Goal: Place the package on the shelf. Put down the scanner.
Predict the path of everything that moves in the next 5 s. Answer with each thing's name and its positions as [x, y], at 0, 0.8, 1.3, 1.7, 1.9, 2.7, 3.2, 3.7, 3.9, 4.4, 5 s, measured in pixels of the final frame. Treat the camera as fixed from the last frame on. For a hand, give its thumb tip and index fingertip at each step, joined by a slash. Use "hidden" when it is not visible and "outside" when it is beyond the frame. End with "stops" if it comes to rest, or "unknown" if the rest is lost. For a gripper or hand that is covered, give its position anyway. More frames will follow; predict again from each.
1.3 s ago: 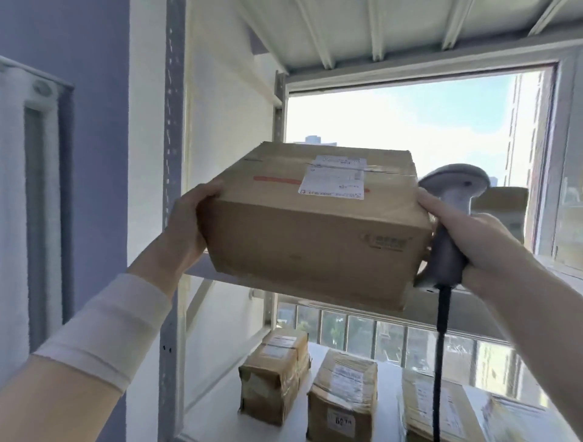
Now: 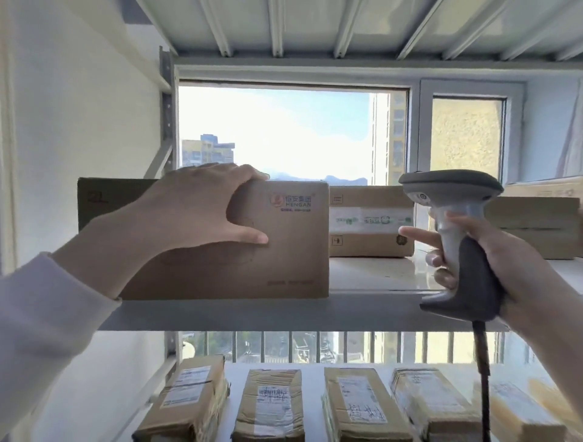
brown cardboard box with shipping label: [205, 239] [220, 237] [244, 234] [246, 230] [246, 230] [246, 225] [246, 225] hidden hidden hidden hidden
grey corded barcode scanner: [458, 242] [363, 208] [297, 206] [301, 211] [302, 213] [335, 228] outside hidden hidden hidden hidden
left hand: [276, 239]/[271, 175] [226, 232]/[227, 183] [228, 226]/[230, 193] [230, 223]/[231, 193] [231, 223]/[232, 195] [250, 196]/[246, 165] outside unknown
right hand: [441, 213]/[419, 216] [348, 181]/[326, 185] [282, 185]/[277, 188] [287, 190]/[284, 194] [290, 193]/[285, 198] [327, 206]/[313, 211] outside unknown

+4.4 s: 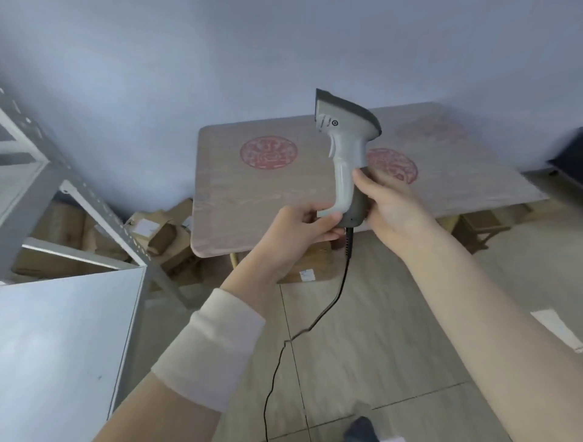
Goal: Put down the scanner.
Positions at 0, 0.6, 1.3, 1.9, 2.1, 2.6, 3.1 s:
grey corded barcode scanner: [348, 160] [475, 168] [565, 149] outside outside outside [527, 183]
left hand: [338, 214]/[342, 209] [463, 207]/[463, 205] [550, 179]/[550, 180] outside outside outside/[580, 164] [536, 194]/[531, 197]
right hand: [348, 171]/[339, 173] [472, 179]/[471, 176] [562, 158]/[559, 156] outside outside outside [533, 185]/[525, 187]

